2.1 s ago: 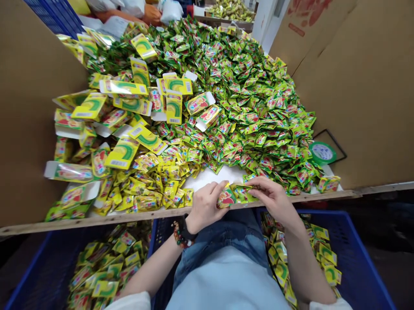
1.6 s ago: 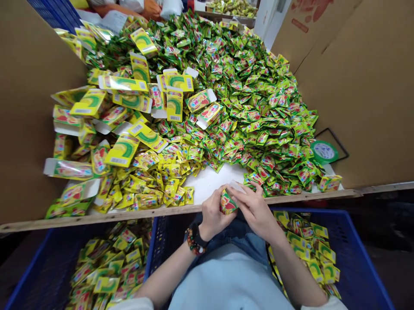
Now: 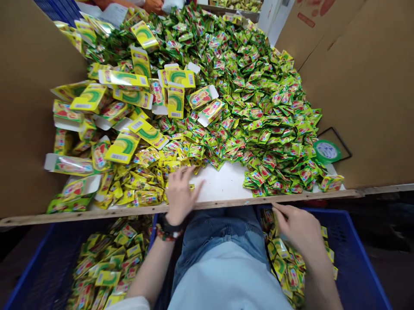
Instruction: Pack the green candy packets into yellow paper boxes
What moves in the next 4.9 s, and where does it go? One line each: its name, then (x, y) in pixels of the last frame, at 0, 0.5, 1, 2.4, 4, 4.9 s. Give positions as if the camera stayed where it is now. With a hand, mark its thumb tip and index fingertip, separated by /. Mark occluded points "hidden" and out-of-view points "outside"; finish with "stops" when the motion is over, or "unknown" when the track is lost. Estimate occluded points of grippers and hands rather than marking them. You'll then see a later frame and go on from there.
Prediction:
yellow paper candy box: (210, 112) (210, 112) (210, 112) hidden (231, 199) (230, 196)
small stack of green and yellow candy packets: hidden (253, 181) (224, 189) (255, 182) hidden hidden
left hand: (206, 185)/(199, 170) (171, 169)/(170, 164) (225, 199)/(228, 173) unknown
right hand: (270, 208)/(263, 201) (258, 179)/(252, 175) (226, 184)/(220, 186) (261, 187)/(261, 183) (239, 194)/(245, 173) (228, 199)/(225, 188)

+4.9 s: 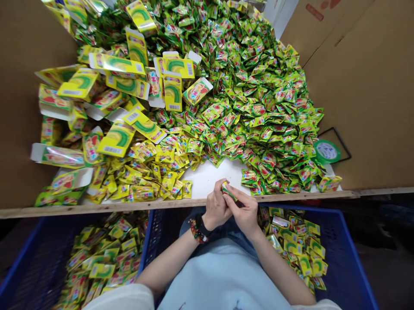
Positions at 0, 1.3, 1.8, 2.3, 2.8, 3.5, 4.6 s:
yellow paper candy box: (145, 126) (145, 126) (145, 126) (170, 128) (229, 191) (226, 194) (227, 196)
small stack of green and yellow candy packets: hidden (241, 182) (231, 179) (244, 181) (245, 187) hidden hidden
left hand: (230, 197)/(224, 179) (210, 171)/(215, 172) (189, 156)/(198, 147) (168, 138)/(169, 123) (227, 196)/(233, 177) (233, 199)/(220, 181) (228, 200)/(227, 184)
right hand: (226, 197)/(224, 186) (241, 184)/(237, 180) (232, 178)/(232, 170) (248, 176)/(247, 175) (246, 178)/(241, 178) (233, 195)/(238, 171) (225, 199)/(222, 184)

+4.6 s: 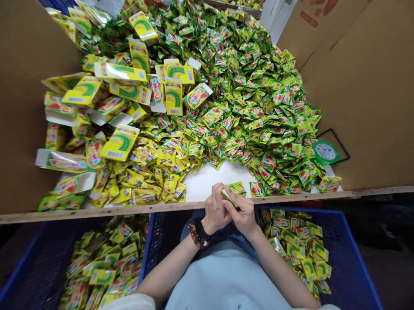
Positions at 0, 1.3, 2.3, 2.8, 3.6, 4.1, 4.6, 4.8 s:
yellow paper candy box: (120, 143) (120, 143) (122, 138) (124, 147) (226, 195) (222, 199) (226, 199) (227, 199)
small stack of green and yellow candy packets: (237, 188) (233, 188) (245, 180) (243, 182) (239, 187) hidden hidden hidden
left hand: (229, 202)/(228, 186) (191, 160)/(194, 159) (130, 140)/(122, 139) (135, 157)/(130, 142) (225, 199)/(226, 179) (229, 200)/(219, 183) (232, 201)/(225, 183) (231, 201)/(224, 182)
right hand: (226, 201)/(223, 186) (231, 190)/(233, 180) (249, 178)/(247, 173) (247, 182)/(245, 176) (240, 183)/(233, 183) (227, 194)/(220, 182) stops

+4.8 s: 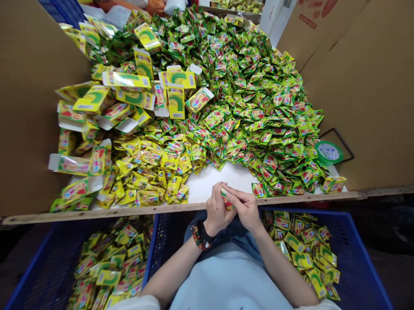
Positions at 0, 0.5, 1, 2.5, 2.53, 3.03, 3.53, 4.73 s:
yellow paper candy box: (228, 200) (284, 215) hidden hidden hidden hidden hidden hidden
yellow paper candy box: hidden hidden hidden hidden hidden hidden (165, 127) (188, 168)
bunch of yellow paper boxes: (115, 97) (115, 97) (115, 97) (103, 106) (106, 106) (105, 108) (169, 97) (174, 113)
small stack of green and yellow candy packets: hidden hidden (218, 158) (232, 183) (232, 184) (233, 185) (231, 186) (223, 193)
left hand: (233, 202)/(225, 183) (200, 179)/(190, 165) (182, 167)/(184, 167) (150, 133)/(136, 122) (150, 133)/(136, 122) (80, 118)/(64, 117) (163, 128)/(156, 120) (193, 173)/(201, 162)
right hand: (226, 196)/(222, 186) (271, 208)/(265, 203) (214, 166)/(211, 163) (235, 184)/(236, 176) (234, 184)/(235, 176) (234, 184)/(235, 178) (233, 185)/(232, 179) (230, 192)/(231, 185)

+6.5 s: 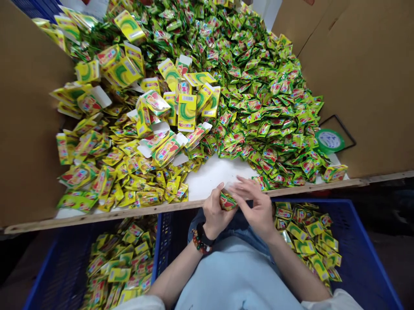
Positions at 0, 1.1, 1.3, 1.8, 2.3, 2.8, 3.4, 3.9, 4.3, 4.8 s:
yellow paper candy box: (168, 150) (168, 150) (168, 150) (168, 150) (168, 150) (168, 150) (172, 152) (213, 185) (227, 195) (226, 196)
yellow paper candy box: (198, 136) (198, 136) (198, 136) (198, 136) (198, 136) (198, 136) (198, 136) (210, 160) (209, 171) (209, 171)
small stack of green and yellow candy packets: hidden hidden (259, 182) (258, 182) (258, 181) (231, 188) (244, 181) (233, 183) (231, 186) hidden
right hand: (234, 195)/(231, 184) (226, 201)/(219, 185) (239, 204)/(232, 187) (268, 185)/(258, 177) (258, 181)/(254, 180) (231, 181)/(231, 177) (246, 179)/(245, 173) (236, 178)/(233, 177) (236, 185)/(229, 178) (233, 193)/(223, 183)

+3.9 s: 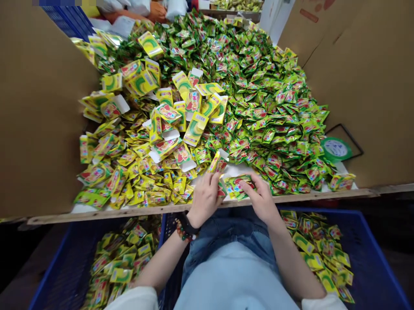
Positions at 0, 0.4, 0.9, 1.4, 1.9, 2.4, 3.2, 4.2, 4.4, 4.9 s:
yellow paper candy box: (219, 187) (233, 197) (231, 198) (230, 196) (229, 196) (302, 213) hidden hidden hidden hidden
yellow paper candy box: (217, 164) (216, 173) (216, 173) (216, 173) (216, 173) (216, 173) (216, 173) (229, 188) (231, 191) (233, 199)
small stack of green and yellow candy packets: hidden hidden hidden hidden hidden hidden (235, 191) (246, 182) (243, 186) (243, 190)
left hand: (219, 192)/(221, 176) (238, 202)/(236, 186) (236, 198)/(234, 185) (237, 202)/(229, 187) (233, 200)/(230, 188) (200, 184)/(189, 178) (225, 180)/(228, 177) (230, 196)/(228, 177) (232, 198)/(231, 181) (243, 205)/(234, 188)
right hand: (241, 181)/(239, 180) (241, 188)/(234, 181) (238, 196)/(229, 186) (230, 202)/(224, 188) (230, 202)/(225, 189) (286, 204)/(281, 199) (245, 182)/(239, 183) (252, 178)/(248, 177) (249, 182)/(243, 181) (243, 188)/(240, 182)

